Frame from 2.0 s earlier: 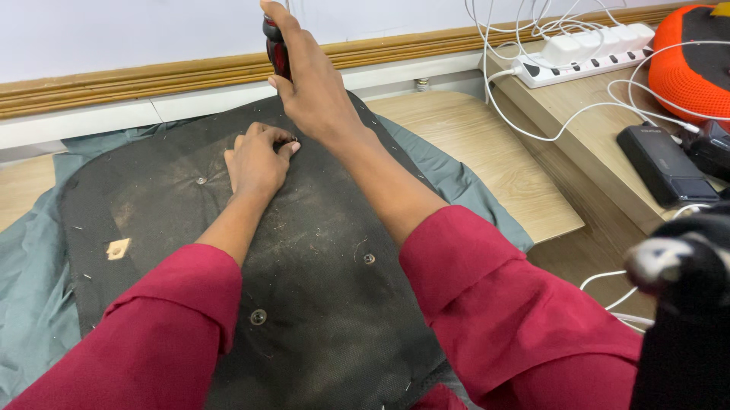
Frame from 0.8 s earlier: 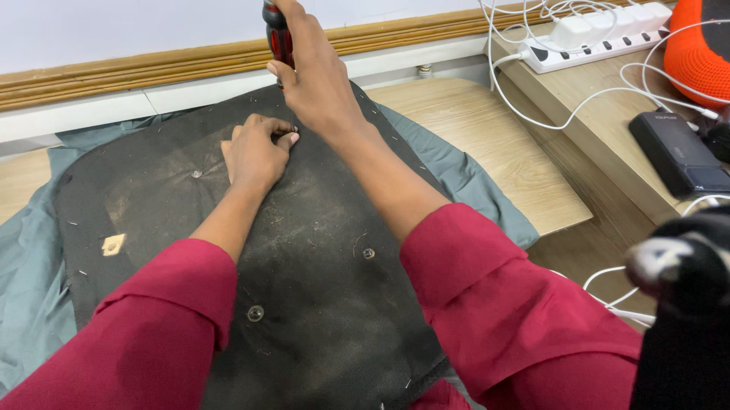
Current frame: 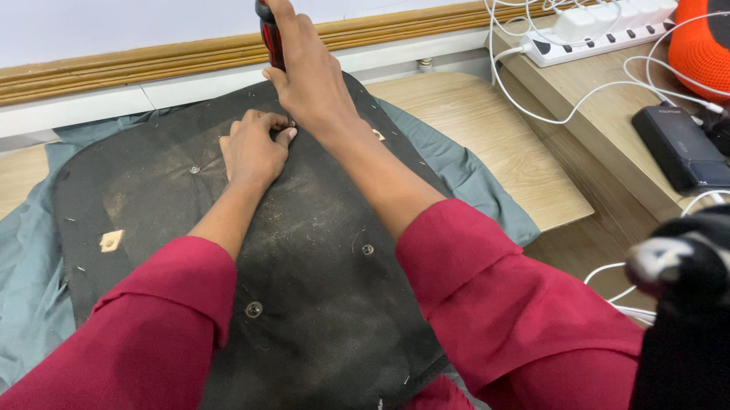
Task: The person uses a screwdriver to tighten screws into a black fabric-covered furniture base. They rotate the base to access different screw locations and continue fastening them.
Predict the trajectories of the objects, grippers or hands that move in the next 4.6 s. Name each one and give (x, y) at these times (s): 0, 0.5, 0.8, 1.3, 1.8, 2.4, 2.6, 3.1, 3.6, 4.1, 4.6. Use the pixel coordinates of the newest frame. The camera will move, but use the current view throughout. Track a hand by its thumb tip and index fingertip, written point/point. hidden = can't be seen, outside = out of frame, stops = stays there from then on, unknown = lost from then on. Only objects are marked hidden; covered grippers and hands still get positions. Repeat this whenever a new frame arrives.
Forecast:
red and black screwdriver: (274, 43) (280, 41) (285, 43) (277, 43) (283, 45) (288, 52) (286, 55) (291, 62) (284, 64) (299, 68) (302, 66)
left hand: (292, 133)/(288, 127) (270, 132)/(275, 124) (268, 132)/(271, 124) (268, 132)/(273, 125) (270, 131)/(273, 125) (270, 133)/(274, 126) (272, 135)/(275, 128) (273, 142)/(275, 132) stops
right hand: (271, 72)/outside (282, 66)/outside (282, 66)/outside (274, 71)/outside (279, 69)/outside (277, 77)/outside (285, 77)/outside (288, 88)/(292, 4) (285, 92)/(283, 10) (285, 85)/(304, 14) (291, 88)/(305, 15)

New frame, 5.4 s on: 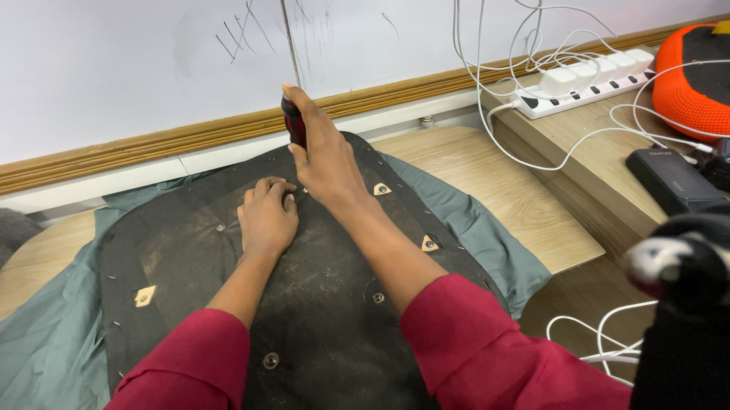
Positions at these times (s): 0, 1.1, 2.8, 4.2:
right hand: (291, 147)/(290, 85) (296, 145)/(298, 85) (290, 146)/(293, 83) (298, 149)/(305, 86)

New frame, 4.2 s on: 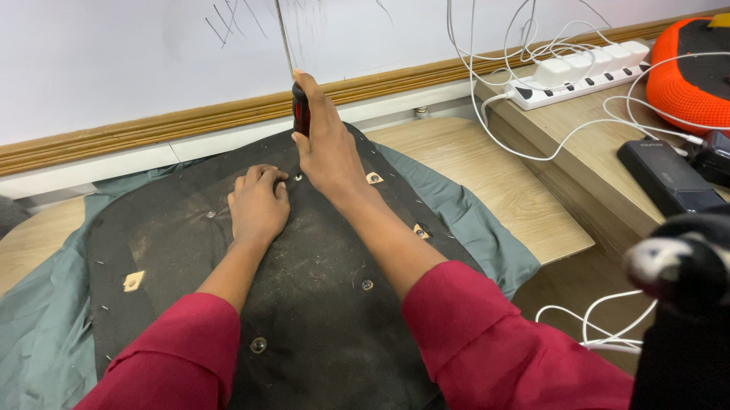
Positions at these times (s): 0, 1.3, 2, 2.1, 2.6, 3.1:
red and black screwdriver: (301, 115) (277, 114) (286, 113) (286, 112) (276, 117) (277, 108)
right hand: (294, 135)/(302, 70) (282, 135)/(271, 72) (288, 133)/(282, 68) (286, 133)/(281, 68) (275, 138)/(268, 75) (282, 125)/(276, 62)

